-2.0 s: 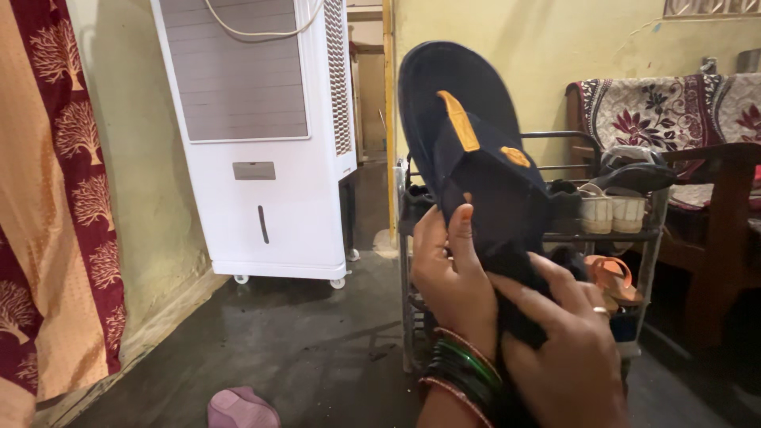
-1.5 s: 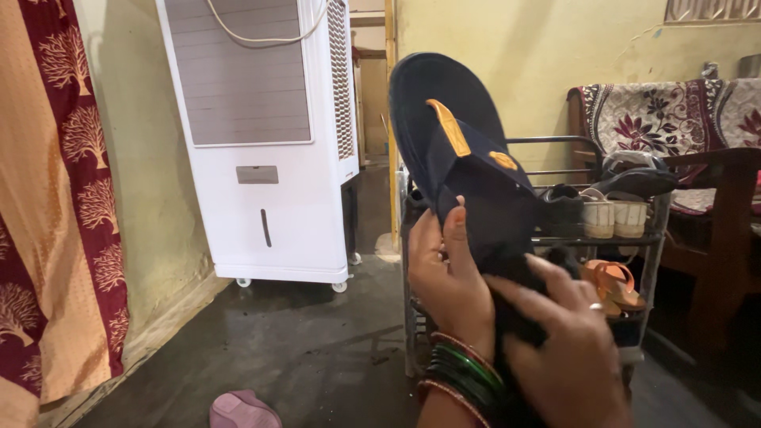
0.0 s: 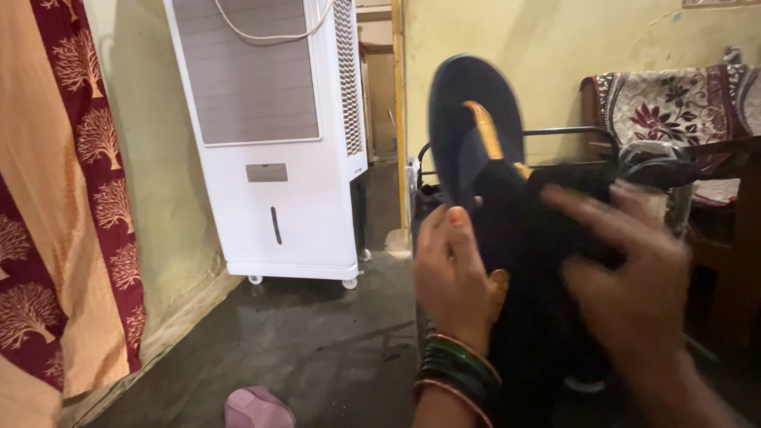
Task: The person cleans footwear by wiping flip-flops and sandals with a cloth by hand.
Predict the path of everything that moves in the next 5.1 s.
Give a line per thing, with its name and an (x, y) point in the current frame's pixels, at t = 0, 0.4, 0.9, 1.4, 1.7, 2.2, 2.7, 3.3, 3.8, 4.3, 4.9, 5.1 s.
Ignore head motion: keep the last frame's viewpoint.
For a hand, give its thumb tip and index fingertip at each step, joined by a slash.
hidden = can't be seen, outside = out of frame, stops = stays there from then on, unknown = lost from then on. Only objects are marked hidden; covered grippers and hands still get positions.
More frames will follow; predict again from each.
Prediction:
navy flip-flop with orange trim: (487, 190) (505, 195) (487, 202) (506, 217) (511, 224) (515, 192) (493, 192) (508, 232) (502, 295) (490, 275) (470, 244) (482, 235)
black cloth: (549, 267) (538, 261) (545, 270) (526, 306) (558, 296) (509, 264) (514, 251) (545, 295) (541, 358) (525, 337) (493, 345) (525, 306)
left hand: (454, 211)/(461, 206) (488, 228)/(492, 228) (458, 225)/(468, 219) (470, 232)/(480, 236) (497, 252)/(486, 239) (479, 279)/(479, 256) (482, 254)/(484, 226) (500, 262)/(490, 248) (492, 307)/(488, 301) (478, 291)/(468, 285) (456, 250)/(448, 246) (471, 245)/(460, 241)
right hand: (573, 271)/(552, 196) (526, 301)/(516, 229) (564, 290)/(541, 221) (523, 339)/(506, 277) (584, 321)/(571, 251) (521, 281)/(479, 236) (520, 249)/(496, 200) (561, 284)/(550, 231) (560, 369)/(548, 316) (537, 361)/(522, 306) (508, 375)/(482, 314) (534, 332)/(516, 272)

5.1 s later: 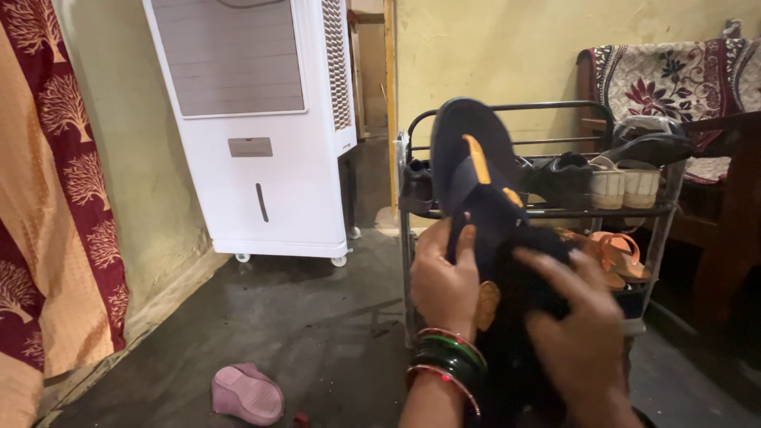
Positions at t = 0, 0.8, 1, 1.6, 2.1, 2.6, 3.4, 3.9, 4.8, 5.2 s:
navy flip-flop with orange trim: (480, 214) (494, 200) (487, 180) (483, 196) (486, 187) (486, 199) (498, 222) (513, 238) (520, 211) (518, 215)
black cloth: (526, 291) (515, 300) (537, 259) (509, 302) (508, 285) (574, 255) (520, 309) (539, 262) (541, 268) (524, 277)
left hand: (468, 226)/(457, 220) (480, 218)/(468, 211) (475, 205)/(466, 198) (466, 213)/(459, 204) (472, 207)/(460, 197) (471, 214)/(461, 208) (479, 236)/(466, 225) (497, 277)/(498, 280) (505, 236)/(495, 222) (495, 245)/(490, 231)
right hand: (534, 319)/(517, 255) (521, 331)/(504, 261) (541, 290)/(531, 212) (517, 328)/(492, 263) (508, 311)/(489, 245) (583, 285)/(562, 207) (543, 336)/(522, 271) (549, 246)/(517, 210) (574, 271)/(561, 222) (514, 315)/(519, 255)

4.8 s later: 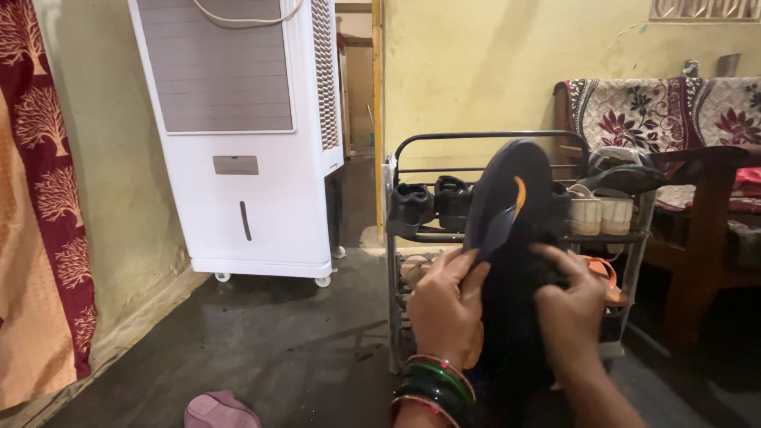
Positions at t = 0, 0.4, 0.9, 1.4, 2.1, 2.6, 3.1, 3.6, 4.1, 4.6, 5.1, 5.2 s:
navy flip-flop with orange trim: (499, 238) (498, 241) (470, 245) (469, 236) (472, 227) (488, 223) (471, 236) (477, 254) (469, 253) (437, 251) (453, 294) (467, 301)
black cloth: (521, 291) (505, 302) (482, 330) (466, 352) (476, 351) (490, 339) (503, 343) (494, 374) (502, 354) (464, 388) hidden hidden
left hand: (485, 262)/(476, 248) (476, 270)/(472, 256) (450, 256)/(438, 246) (453, 246)/(440, 238) (460, 240)/(443, 232) (466, 244)/(448, 234) (462, 254)/(446, 245) (465, 267)/(453, 260) (456, 269)/(443, 264) (426, 259)/(413, 252) (438, 275)/(426, 273) (450, 289)/(440, 287)
right hand: (552, 295)/(538, 247) (496, 340)/(500, 280) (485, 370)/(475, 306) (467, 375)/(458, 324) (482, 379)/(466, 323) (494, 371)/(481, 311) (509, 377)/(491, 319) (508, 396)/(482, 347) (512, 390)/(488, 335) (486, 422)/(454, 376) (502, 353)/(488, 343) (509, 342)/(497, 338)

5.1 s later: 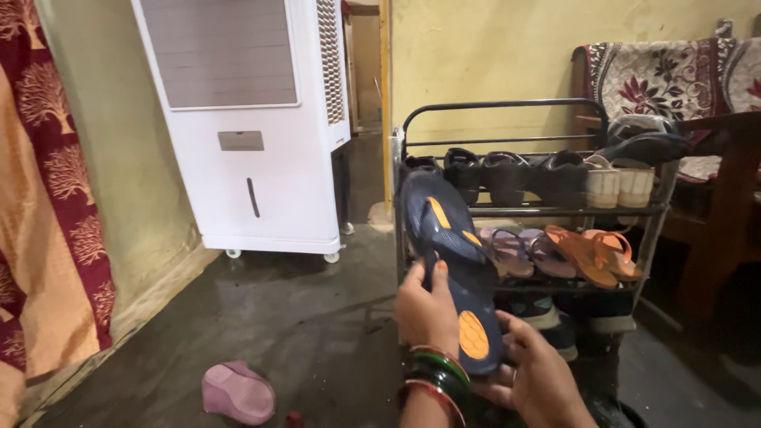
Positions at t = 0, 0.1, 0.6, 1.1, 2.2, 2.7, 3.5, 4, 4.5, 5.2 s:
navy flip-flop with orange trim: (455, 276) (470, 282) (488, 329) (482, 326) (481, 269) (505, 255) (520, 258) (514, 257) stops
left hand: (439, 256)/(427, 254) (453, 270)/(442, 268) (483, 329)/(459, 324) (477, 330)/(451, 301) (499, 311)/(467, 278) (511, 312)/(494, 278) (515, 316)/(500, 289) (515, 367)/(503, 335) (514, 405)/(502, 377) (517, 395)/(488, 354)
right hand: (505, 335)/(491, 326) (512, 324)/(500, 320) (505, 365)/(501, 358) (507, 368)/(507, 356) (504, 283)/(501, 284) (520, 257)/(521, 254) (543, 267)/(555, 275) (518, 364)/(518, 349) (497, 414)/(510, 393) (511, 396)/(511, 372)

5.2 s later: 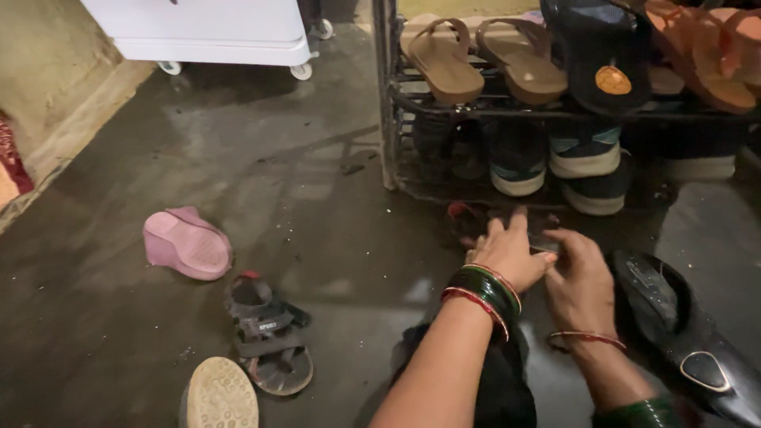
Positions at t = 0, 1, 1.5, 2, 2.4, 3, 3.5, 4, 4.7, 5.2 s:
black cloth: (502, 380) (502, 380) (502, 380) (502, 380) (502, 380) (502, 380) (491, 344) (533, 336) (442, 313) (449, 309)
grey flip-flop: (533, 232) (464, 155) (471, 150) (510, 181) (477, 202) (487, 203) (501, 240) (478, 276) (446, 297) (446, 297)
left hand: (554, 260)/(518, 205) (461, 128)/(451, 149) (466, 140)/(450, 162) (503, 150)/(480, 181) (472, 190)/(473, 192) (478, 191)/(471, 200) (495, 249)/(479, 243) (495, 306)/(463, 268) (483, 357)/(442, 291) (490, 363)/(440, 297)
right hand: (543, 260)/(550, 231) (473, 269)/(466, 224) (486, 275)/(477, 229) (477, 249)/(514, 216) (484, 269)/(495, 259) (536, 247)/(518, 260) (483, 300)/(519, 262) (553, 227)/(582, 224) (462, 261)/(467, 237) (459, 259)/(461, 240)

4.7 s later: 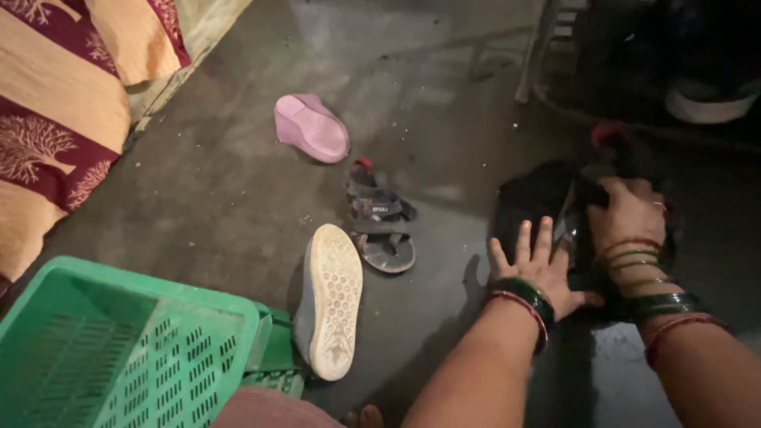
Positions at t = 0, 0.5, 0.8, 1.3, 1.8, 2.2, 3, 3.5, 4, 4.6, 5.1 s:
black cloth: (594, 244) (584, 245) (580, 245) (576, 218) (608, 215) (592, 202) (635, 186) (656, 191) (636, 185) (642, 147) (661, 153)
left hand: (599, 311)/(563, 236) (604, 320)/(553, 244) (591, 320)/(555, 247) (593, 310)/(559, 235) (580, 314)/(553, 245) (584, 302)/(553, 240) (570, 305)/(549, 240) (566, 298)/(549, 238) (570, 297)/(548, 241) (552, 286)/(545, 239) (542, 265)/(546, 239)
right hand: (592, 211)/(605, 185) (584, 211)/(591, 190) (599, 224)/(600, 200) (586, 183)/(604, 166) (585, 205)/(571, 186) (574, 171)/(590, 153) (578, 173)/(592, 153) (582, 177)/(581, 157) (576, 182)/(571, 163) (577, 173)/(587, 152) (579, 188)/(577, 168)

